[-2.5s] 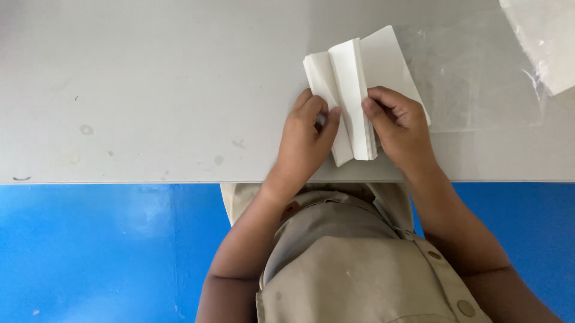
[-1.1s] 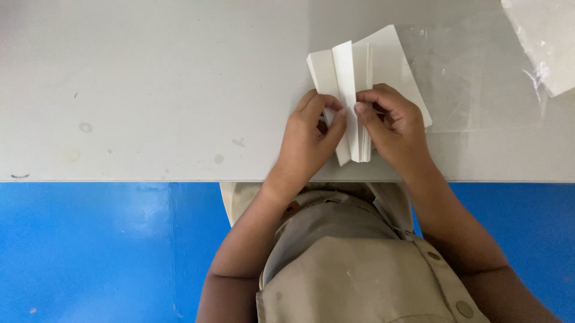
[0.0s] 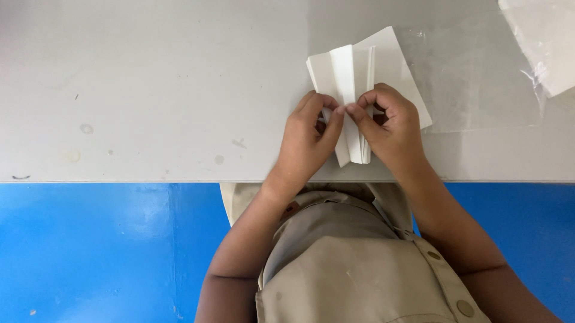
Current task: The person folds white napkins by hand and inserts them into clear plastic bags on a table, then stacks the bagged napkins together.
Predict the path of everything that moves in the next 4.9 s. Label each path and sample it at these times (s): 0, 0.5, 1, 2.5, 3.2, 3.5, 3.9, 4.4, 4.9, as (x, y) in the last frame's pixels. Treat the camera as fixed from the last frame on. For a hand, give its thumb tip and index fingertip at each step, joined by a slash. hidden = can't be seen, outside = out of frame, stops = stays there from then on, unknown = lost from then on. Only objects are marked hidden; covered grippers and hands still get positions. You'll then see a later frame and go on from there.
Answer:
left hand: (342, 110)/(336, 109) (332, 114)/(339, 107) (334, 109)/(328, 112) (326, 109)/(321, 73) (340, 109)/(333, 108) (331, 110)/(328, 110) (327, 111)/(324, 84) (332, 107)/(334, 107) (336, 108)/(329, 112)
right hand: (349, 106)/(358, 112) (363, 105)/(367, 72) (359, 106)/(366, 75) (359, 106)/(366, 74) (358, 105)/(367, 69) (357, 106)/(366, 69) (359, 104)/(368, 69) (359, 103)/(368, 69) (360, 105)/(359, 83)

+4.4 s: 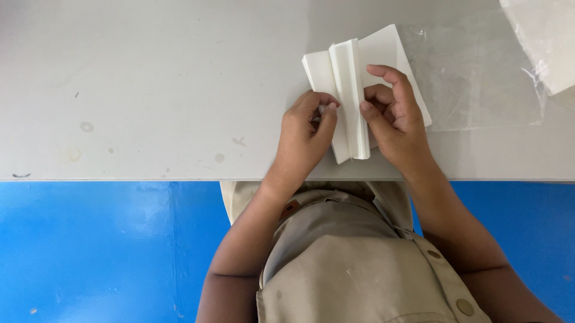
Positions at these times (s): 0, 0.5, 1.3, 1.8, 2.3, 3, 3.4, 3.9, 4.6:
left hand: (332, 106)/(335, 106) (336, 107)/(330, 111) (335, 107)/(336, 99) (336, 106)/(329, 108) (340, 105)/(329, 111) (342, 106)/(337, 98) (346, 109)/(337, 99) (342, 105)/(338, 100) (337, 103)/(325, 113)
right hand: (360, 102)/(369, 68) (361, 104)/(360, 81) (362, 101)/(368, 71) (363, 101)/(363, 86) (363, 101)/(368, 72) (364, 102)/(360, 85) (358, 104)/(356, 95) (356, 104)/(355, 95) (367, 101)/(376, 78)

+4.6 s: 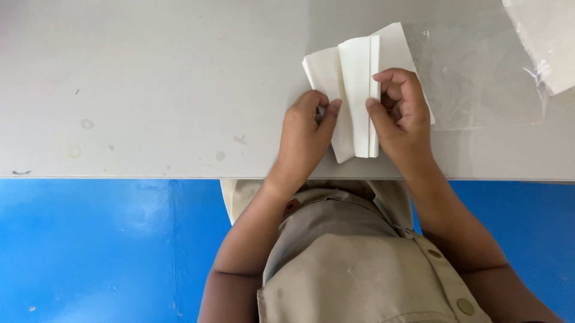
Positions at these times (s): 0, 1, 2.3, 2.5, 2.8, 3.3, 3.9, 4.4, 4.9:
left hand: (338, 102)/(326, 112) (342, 104)/(329, 113) (353, 108)/(342, 100) (353, 108)/(342, 100) (348, 103)/(339, 104) (344, 105)/(331, 109) (343, 104)/(323, 95) (351, 109)/(346, 101) (359, 112)/(349, 100)
right hand: (368, 100)/(377, 77) (366, 102)/(357, 99) (371, 99)/(376, 68) (369, 99)/(375, 64) (369, 100)/(369, 69) (365, 100)/(370, 76) (371, 98)/(388, 62) (372, 98)/(382, 68) (372, 98)/(375, 76)

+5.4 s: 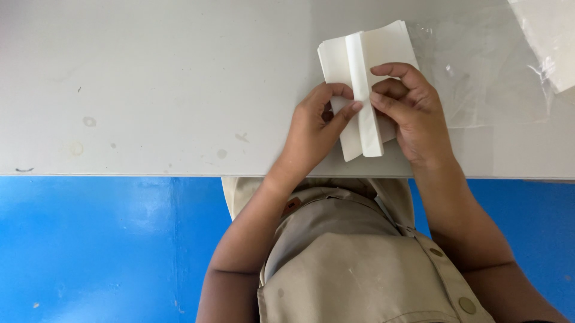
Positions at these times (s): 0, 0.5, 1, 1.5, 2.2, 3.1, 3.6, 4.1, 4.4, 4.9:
left hand: (359, 106)/(352, 97) (359, 104)/(353, 96) (358, 103)/(349, 96) (349, 98)/(340, 108) (348, 98)/(328, 64) (346, 102)/(345, 94) (340, 102)/(343, 85) (355, 106)/(349, 97) (356, 107)/(348, 97) (343, 107)/(345, 80)
right hand: (374, 95)/(376, 72) (373, 95)/(365, 99) stops

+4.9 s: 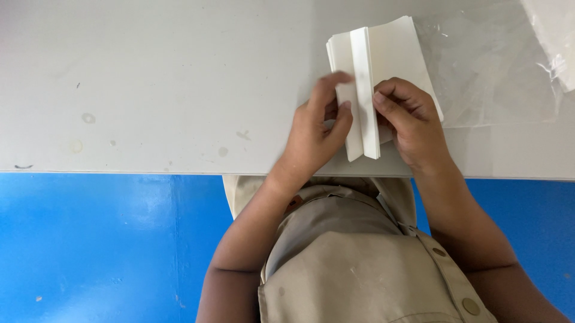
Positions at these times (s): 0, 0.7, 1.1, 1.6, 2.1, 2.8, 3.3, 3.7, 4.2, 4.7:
left hand: (347, 105)/(349, 78) (359, 106)/(351, 88) (344, 104)/(338, 71) (351, 105)/(348, 81) (351, 106)/(349, 83) (343, 108)/(351, 86) (351, 107)/(348, 93) (365, 114)/(349, 96) (344, 111)/(337, 95) (342, 112)/(344, 99)

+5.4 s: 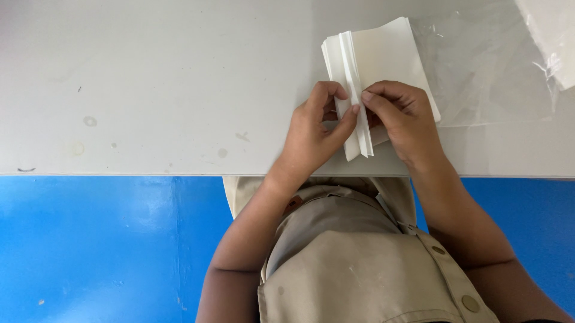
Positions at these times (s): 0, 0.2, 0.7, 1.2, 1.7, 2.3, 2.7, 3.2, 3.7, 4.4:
stack of loose white napkins: (379, 86) (380, 85) (380, 87) (378, 89) (228, 89) stops
empty clear plastic bag: (482, 67) (482, 67) (482, 67) (482, 67) (430, 90) (381, 143) (377, 148) stops
white napkin stack in clear bag: (554, 36) (554, 36) (554, 36) (554, 36) (554, 36) (554, 36) (535, 16) (495, 42) (486, 48) (466, 53)
left hand: (356, 106)/(343, 98) (357, 109)/(342, 101) (348, 101)/(340, 104) (351, 103)/(330, 74) (185, 92)/(160, 45) (432, 57)/(451, 40) (503, 35)/outside (468, 85)/(472, 32) outside/(532, 55) (513, 82)/(534, 47)
right hand: (368, 95)/(361, 99) (367, 95)/(360, 99) (370, 94)/(363, 96) (358, 108)/(349, 108) (476, 101)/(538, 51) (569, 74)/outside (549, 78)/(560, 63) (561, 66)/outside (566, 60)/(559, 64) (561, 60)/(552, 73)

